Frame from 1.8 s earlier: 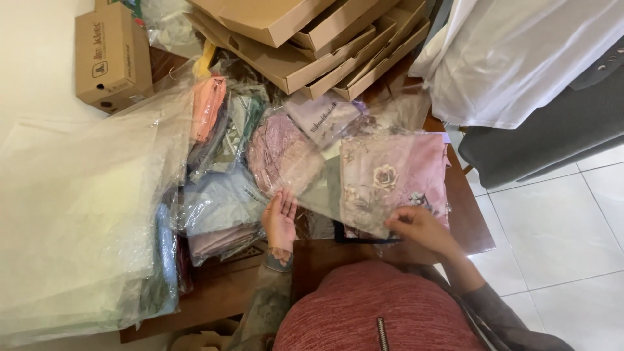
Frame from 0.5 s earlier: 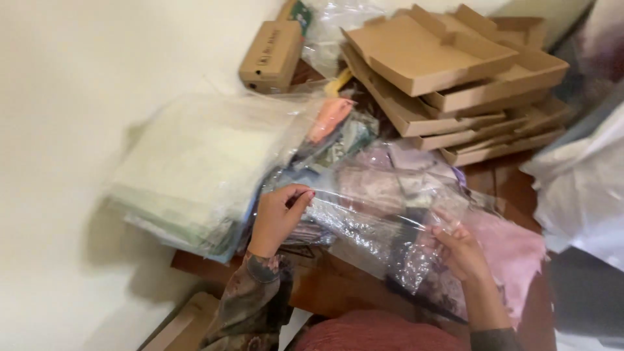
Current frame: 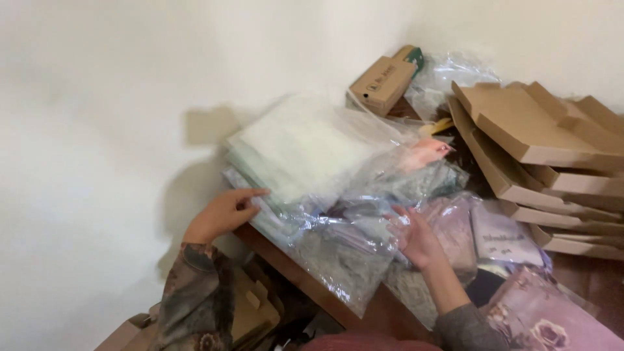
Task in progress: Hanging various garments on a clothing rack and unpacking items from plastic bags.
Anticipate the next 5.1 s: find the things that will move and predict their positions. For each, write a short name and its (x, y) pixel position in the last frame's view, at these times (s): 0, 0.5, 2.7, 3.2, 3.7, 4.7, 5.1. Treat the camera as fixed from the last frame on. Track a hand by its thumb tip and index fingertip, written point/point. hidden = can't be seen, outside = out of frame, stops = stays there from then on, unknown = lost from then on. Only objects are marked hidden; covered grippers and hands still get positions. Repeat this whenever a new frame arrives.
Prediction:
clear plastic bag: (341, 234) (393, 149) (372, 139) stops
yellow wooden hanger: (434, 128) hidden (429, 137) (439, 123) (513, 85) outside outside
pink floral dress: (546, 320) (546, 320) (546, 320) (546, 320) (546, 320) (546, 320) (563, 345)
left hand: (258, 208)/(268, 188) (239, 188)/(249, 172) unknown
right hand: (409, 213)/(393, 208) (437, 195)/(463, 159) (435, 167)/(437, 166) (439, 160)/(441, 159) (496, 139)/(502, 137) outside outside

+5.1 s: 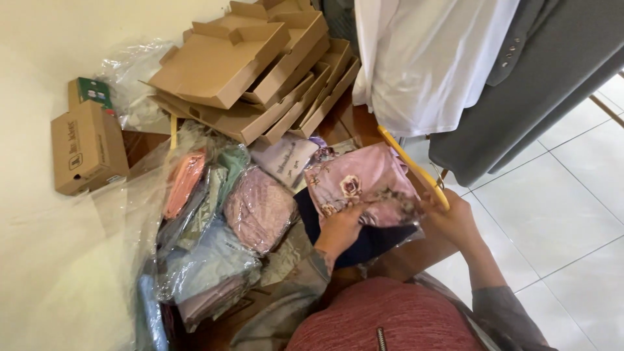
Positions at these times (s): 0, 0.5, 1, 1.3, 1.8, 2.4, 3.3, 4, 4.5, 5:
yellow wooden hanger: (434, 188) (472, 170) (437, 169) (433, 172) (432, 163) (406, 170) (360, 204) (381, 170) (475, 100) (437, 172)
pink floral dress: (361, 187) (351, 176) (336, 187) (324, 193) (321, 187) (326, 185) (304, 212) (301, 220) (313, 208) (315, 208)
left hand: (360, 221)/(365, 199) (296, 206)/(295, 202) (355, 217)/(333, 188) (274, 221)/(247, 208) (339, 206)/(333, 208) (365, 199)/(358, 196) (341, 230)/(337, 225) (292, 224)/(281, 219) (243, 215)/(240, 208) (249, 164)/(240, 166)
right hand: (425, 204)/(431, 201) (460, 189)/(463, 183) (429, 183)/(427, 177) (428, 187)/(426, 182) (423, 180)/(428, 177) (397, 188)/(398, 185) (349, 226)/(356, 219) (351, 205)/(365, 193) (408, 127)/(431, 123) (423, 189)/(414, 181)

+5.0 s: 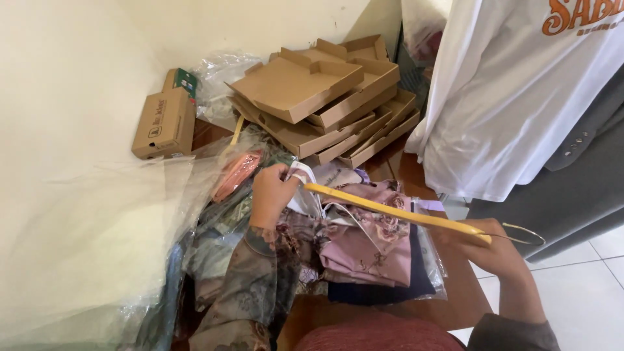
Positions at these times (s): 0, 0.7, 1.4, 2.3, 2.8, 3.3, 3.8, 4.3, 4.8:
yellow wooden hanger: (468, 231) (446, 217) (437, 230) (382, 184) (359, 217) (364, 208) (396, 263) hidden hidden
pink floral dress: (346, 229) (370, 193) (362, 206) (344, 230) (346, 231) (345, 216) (346, 221) (356, 217) (353, 221)
left hand: (301, 175)/(292, 174) (367, 192)/(375, 147) (405, 207)/(400, 198) (308, 196)/(314, 177) (290, 217)/(299, 200) (309, 233)/(321, 214) (364, 248)/(367, 235) (390, 235)/(388, 224) (368, 220)/(374, 215)
right hand: (450, 244)/(443, 233) (416, 217)/(416, 213) (418, 231)/(421, 223) (409, 244)/(414, 237) (465, 206)/(460, 205) (432, 186)/(438, 181) (437, 266)/(433, 259) (388, 228)/(399, 217) (382, 233)/(385, 222)

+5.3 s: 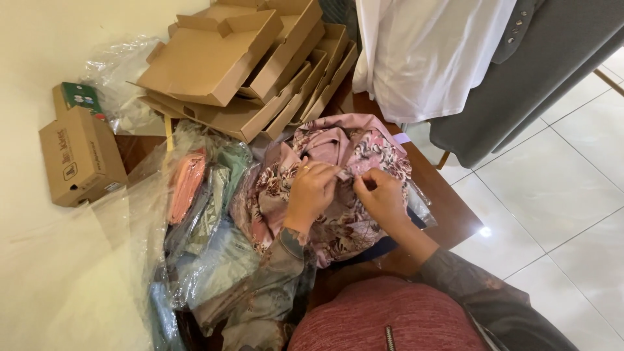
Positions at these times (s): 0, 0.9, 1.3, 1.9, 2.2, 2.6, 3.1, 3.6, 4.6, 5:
yellow wooden hanger: hidden (387, 228) (344, 184) (286, 157) (265, 164) (233, 191) (249, 180) (341, 128) outside (374, 66)
pink floral dress: (327, 190) (323, 185) (310, 178) (325, 207) (317, 209) (304, 223) (299, 225) (306, 215) (380, 113) (281, 175)
left hand: (334, 177)/(339, 170) (350, 249)/(351, 225) (319, 223)/(315, 206) (260, 215)/(259, 208) (233, 225)/(234, 219) (193, 244)/(192, 229) (214, 230)/(216, 233) (209, 205)/(209, 188) (334, 185)/(307, 176) (199, 212)/(204, 209)
right hand: (356, 180)/(361, 181) (413, 181)/(406, 168) (401, 164)/(402, 140) (394, 161)/(415, 129) (402, 135)/(419, 112) (418, 158)/(407, 153) (358, 205)/(357, 173) (432, 192)/(435, 173) (583, 102)/(594, 103) (419, 156)/(424, 150)

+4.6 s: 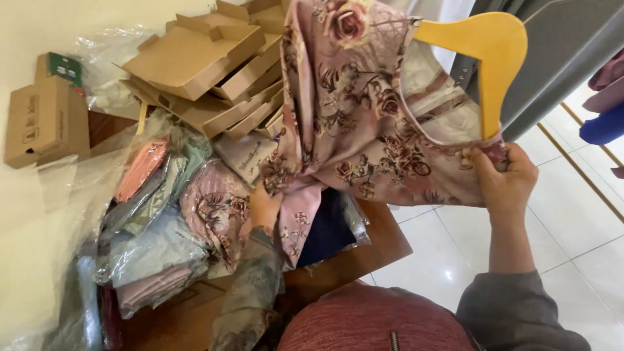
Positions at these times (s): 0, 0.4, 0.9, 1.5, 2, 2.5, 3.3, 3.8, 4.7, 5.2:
yellow wooden hanger: (495, 41) (318, 93) (208, 182) stops
pale wooden hanger: (140, 127) (140, 127) (140, 127) (140, 127) (140, 127) (140, 127) (128, 142) (123, 139) (198, 89) (246, 190)
pink floral dress: (336, 137) (235, 177) (195, 220) (172, 218) stops
navy blue garment: (327, 229) (327, 229) (327, 229) (308, 210) (295, 189) (288, 190) hidden hidden (292, 209) (292, 209)
left hand: (282, 193)/(260, 181) (140, 194)/(147, 192) (154, 243)/(115, 230) (309, 255)/(306, 223) (261, 187)/(268, 186) (164, 216)/(159, 206) (172, 219)/(167, 212) (175, 223)/(175, 219) (133, 186)/(120, 171) (252, 206)/(258, 203)
right hand: (477, 151)/(486, 153) (347, 175)/(353, 170) (235, 234)/(239, 231) (340, 215)/(349, 204) (341, 169)/(341, 161) (259, 230)/(255, 217) (136, 136)/(133, 137) (135, 138)/(128, 130) (215, 137)/(217, 117) (273, 197)/(287, 163)

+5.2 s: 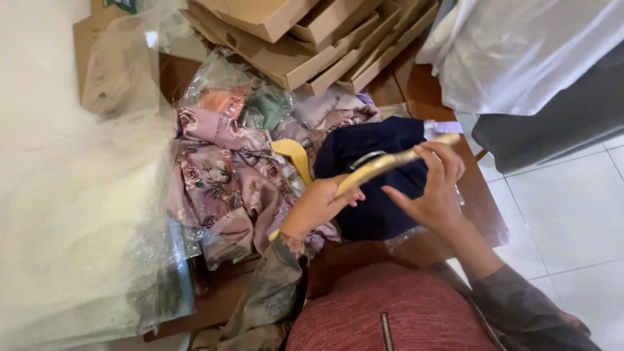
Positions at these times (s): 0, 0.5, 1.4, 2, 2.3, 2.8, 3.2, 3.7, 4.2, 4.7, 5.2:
pale wooden hanger: (359, 175) (547, 163) (537, 183) (503, 194) (462, 185) (490, 98) (541, 76) (521, 83) (430, 139) (449, 157) (447, 160)
navy blue garment: (375, 180) (374, 177) (361, 151) (342, 166) (336, 166) (357, 148) (381, 155) (364, 157) (359, 168) (370, 171) (372, 167)
left hand: (359, 191)/(363, 187) (409, 184)/(392, 156) (337, 110)/(339, 106) (402, 196)/(404, 162) (370, 171)/(367, 159) (308, 126)/(311, 115) (312, 125)/(302, 112) (353, 126)/(355, 124) (356, 138)/(355, 127) (326, 143)/(319, 135) (365, 179)/(365, 161)
right hand: (386, 185)/(416, 148) (525, 177)/(528, 169) (517, 190)/(522, 184) (486, 197)/(490, 203) (434, 197)/(451, 189) (456, 125)/(464, 122) (486, 110)/(500, 108) (471, 108)/(483, 108) (408, 163)/(417, 148) (425, 170)/(434, 169) (425, 176)/(432, 174)

